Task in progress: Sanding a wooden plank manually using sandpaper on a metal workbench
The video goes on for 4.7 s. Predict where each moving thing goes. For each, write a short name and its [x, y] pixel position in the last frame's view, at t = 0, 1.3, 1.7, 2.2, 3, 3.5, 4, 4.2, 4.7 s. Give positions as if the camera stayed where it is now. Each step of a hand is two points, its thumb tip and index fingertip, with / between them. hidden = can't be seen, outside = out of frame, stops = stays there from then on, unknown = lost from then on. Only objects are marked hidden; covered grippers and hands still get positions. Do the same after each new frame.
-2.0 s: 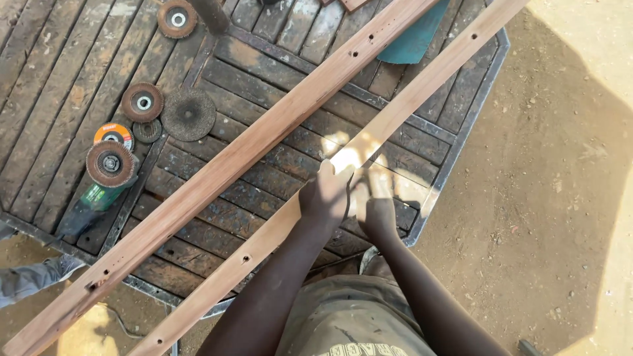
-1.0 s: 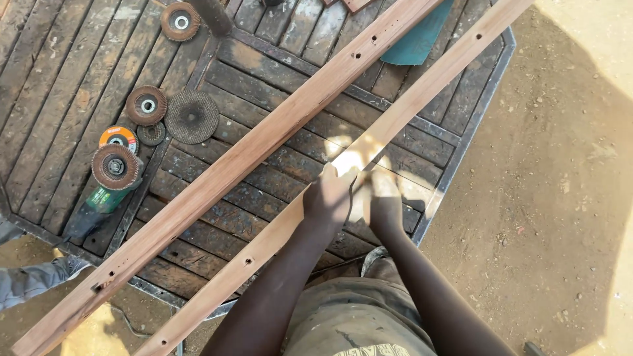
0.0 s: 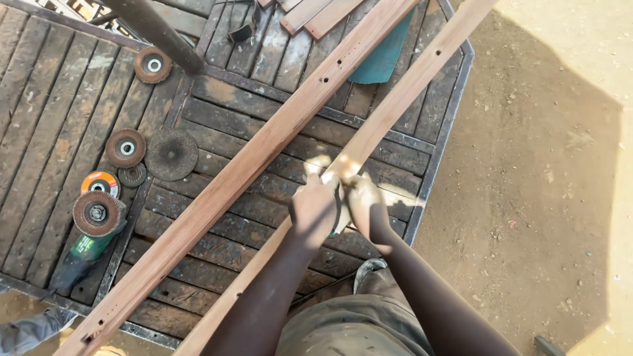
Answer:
long thin pale wooden plank with holes: [342, 170] [339, 173] [344, 168] [345, 167] [346, 167] [352, 167] [355, 160] [354, 162] [337, 182]
small dark folded sandpaper piece: [342, 208] [345, 214] [346, 213] [337, 221] [346, 207] [349, 208] [356, 194] [352, 210] [342, 226]
left hand: [338, 186]/[337, 184] [343, 190]/[339, 185] [347, 188]/[341, 187] [339, 191]/[331, 204] [335, 186]/[341, 180] [342, 186]/[338, 186] [340, 181]/[345, 174] [340, 187]/[336, 190] [340, 204]/[325, 204]
right hand: [344, 176]/[345, 176] [355, 186]/[348, 185] [348, 195]/[352, 196] [343, 207]/[343, 204] [355, 185]/[348, 185] [354, 184]/[349, 190] [360, 177]/[352, 178] [355, 187]/[352, 193] [354, 197]/[354, 206]

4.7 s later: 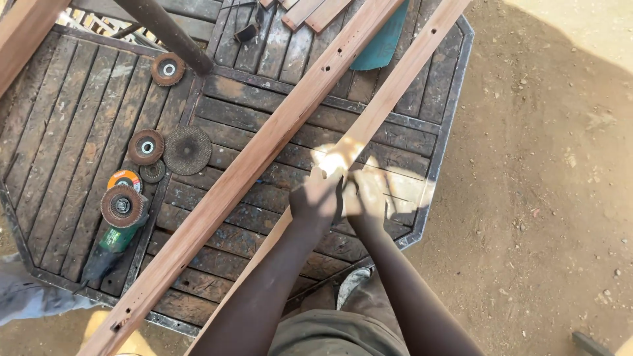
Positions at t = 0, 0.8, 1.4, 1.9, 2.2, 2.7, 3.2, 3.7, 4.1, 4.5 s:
small dark folded sandpaper piece: [346, 200] [317, 217] [313, 231] [317, 217] [318, 223] [315, 225] [321, 221] [325, 204] [328, 192] [370, 142]
left hand: [342, 178]/[329, 181] [298, 205]/[315, 189] [291, 219]/[305, 198] [291, 211]/[304, 184] [290, 215]/[306, 192] [290, 217]/[303, 191] [303, 211]/[305, 189] [312, 188]/[314, 180] [315, 213]/[298, 180] [320, 212]/[298, 187]
right hand: [356, 170]/[357, 180] [326, 195]/[332, 200] [318, 206]/[316, 202] [322, 195]/[329, 198] [328, 203]/[328, 201] [324, 205]/[320, 201] [323, 206]/[342, 196] [328, 222]/[331, 208] [318, 205]/[329, 191] [366, 147]/[361, 127]

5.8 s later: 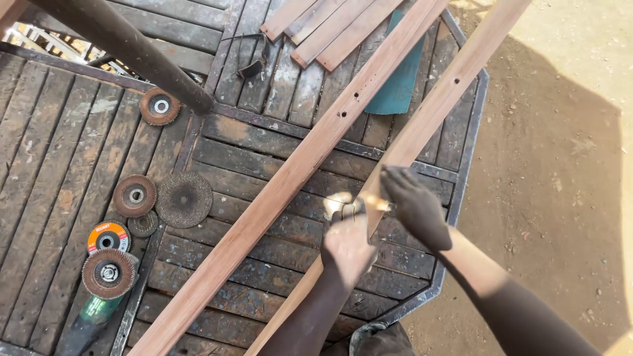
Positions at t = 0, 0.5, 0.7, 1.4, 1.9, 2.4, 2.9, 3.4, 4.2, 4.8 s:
long thin pale wooden plank with holes: [370, 200] [370, 196] [373, 196] [376, 194] [375, 185] [378, 190] [377, 199] [375, 199] [371, 203] [369, 204]
small dark folded sandpaper piece: [398, 182] [408, 151] [419, 136] [394, 191] [405, 169] [409, 144] [418, 132] [421, 149] [432, 145] [430, 158]
left hand: [375, 228]/[366, 227] [379, 215]/[362, 227] [374, 220]/[364, 228] [378, 229]/[362, 218] [380, 212]/[361, 194] [391, 204]/[368, 188] [389, 202]/[370, 186] [388, 207]/[366, 189] [393, 205]/[371, 184] [394, 203]/[373, 186]
right hand: [406, 192]/[390, 174] [418, 171]/[399, 148] [418, 153]/[408, 132] [388, 221]/[382, 201] [403, 188]/[390, 169] [411, 163]/[397, 141] [420, 150]/[406, 139] [422, 167]/[410, 155] [445, 166]/[421, 150] [432, 167]/[415, 157]

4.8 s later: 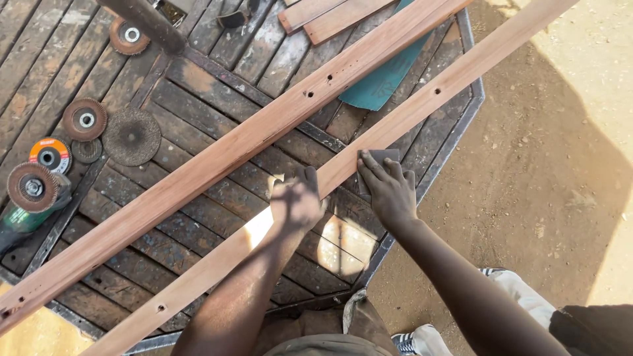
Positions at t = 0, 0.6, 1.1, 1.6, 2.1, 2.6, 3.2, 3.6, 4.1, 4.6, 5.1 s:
long thin pale wooden plank with holes: [304, 195] [308, 194] [304, 193] [303, 192] [304, 193] [298, 201] [292, 202] [287, 206] [287, 211] [279, 216] [279, 219]
small dark folded sandpaper piece: [379, 165] [397, 154] [381, 141] [375, 149] [355, 157] [349, 174] [349, 161] [363, 153] [336, 184] [318, 194] [298, 207]
left hand: [329, 200]/[313, 178] [327, 198]/[315, 179] [327, 197]/[314, 178] [326, 199]/[310, 178] [328, 202]/[310, 180] [330, 199]/[310, 175] [254, 250]/[224, 237] [252, 251]/[224, 242] [252, 256]/[222, 244] [251, 256]/[222, 242] [257, 255]/[224, 236]
right hand: [377, 175]/[365, 160] [392, 170]/[381, 146] [379, 161]/[361, 147] [378, 166]/[362, 149] [362, 175]/[341, 157] [341, 187]/[334, 165] [344, 186]/[330, 169] [360, 177]/[346, 154] [331, 198]/[321, 170] [311, 205]/[311, 192] [287, 232]/[295, 206]

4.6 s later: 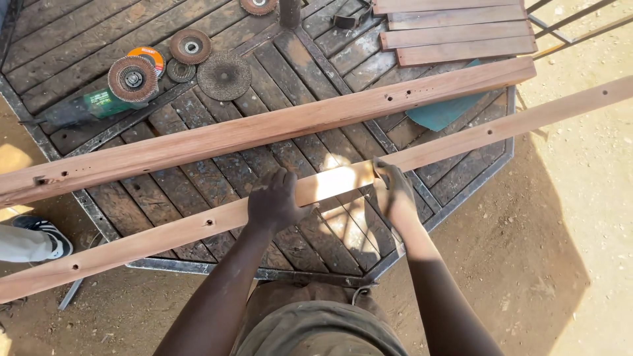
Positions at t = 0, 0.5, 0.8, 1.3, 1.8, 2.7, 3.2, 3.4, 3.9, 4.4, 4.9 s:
small dark folded sandpaper piece: [382, 174] [362, 179] [374, 182] [414, 156] [421, 157] [424, 149] [431, 151] [424, 148] [422, 153] stops
left hand: [314, 203]/[292, 183] [313, 207]/[291, 181] [344, 190]/[320, 175] [351, 157]/[338, 167] [341, 162]/[332, 171] [336, 161]/[329, 173] [341, 161]/[335, 169] [340, 162]/[334, 171] [336, 164]/[328, 174] [340, 162]/[333, 172] [342, 159]/[334, 169]
right hand: [374, 181]/[376, 170] [343, 197]/[360, 178] [360, 201]/[361, 174] [404, 181]/[399, 150] [418, 184]/[410, 156] [409, 176]/[403, 152] [414, 178]/[408, 151] [412, 178]/[405, 154] [409, 180]/[402, 157] [414, 180]/[406, 157] [412, 182]/[407, 158]

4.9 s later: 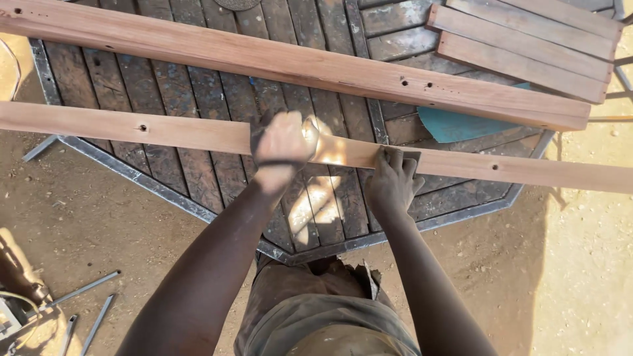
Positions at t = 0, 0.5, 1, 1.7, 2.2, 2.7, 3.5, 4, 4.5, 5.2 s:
long thin pale wooden plank with holes: [322, 149] [321, 151] [320, 150] [317, 150] [322, 149] [319, 145] [326, 150] [355, 156] [316, 152] [324, 151]
small dark folded sandpaper piece: [401, 157] [386, 168] [414, 166] [455, 169] [503, 177] [366, 152] [433, 163] [533, 168] [608, 177] [611, 169]
left hand: [309, 125]/[298, 132] [307, 127]/[296, 133] [307, 127]/[295, 134] [306, 128]/[294, 135] [307, 126]/[295, 134] [306, 125]/[296, 133] [303, 123]/[296, 132] [325, 133]/[324, 147] [371, 144]/[350, 134] [398, 173]/[396, 147]
right hand: [376, 181]/[383, 153] [370, 190]/[373, 159] [382, 191]/[393, 157] [434, 180]/[447, 157] [467, 194]/[486, 163] [345, 187]/[351, 157] [415, 189]/[415, 157] [509, 194]/[514, 156] [574, 197]/[582, 166] [579, 182]/[584, 158]

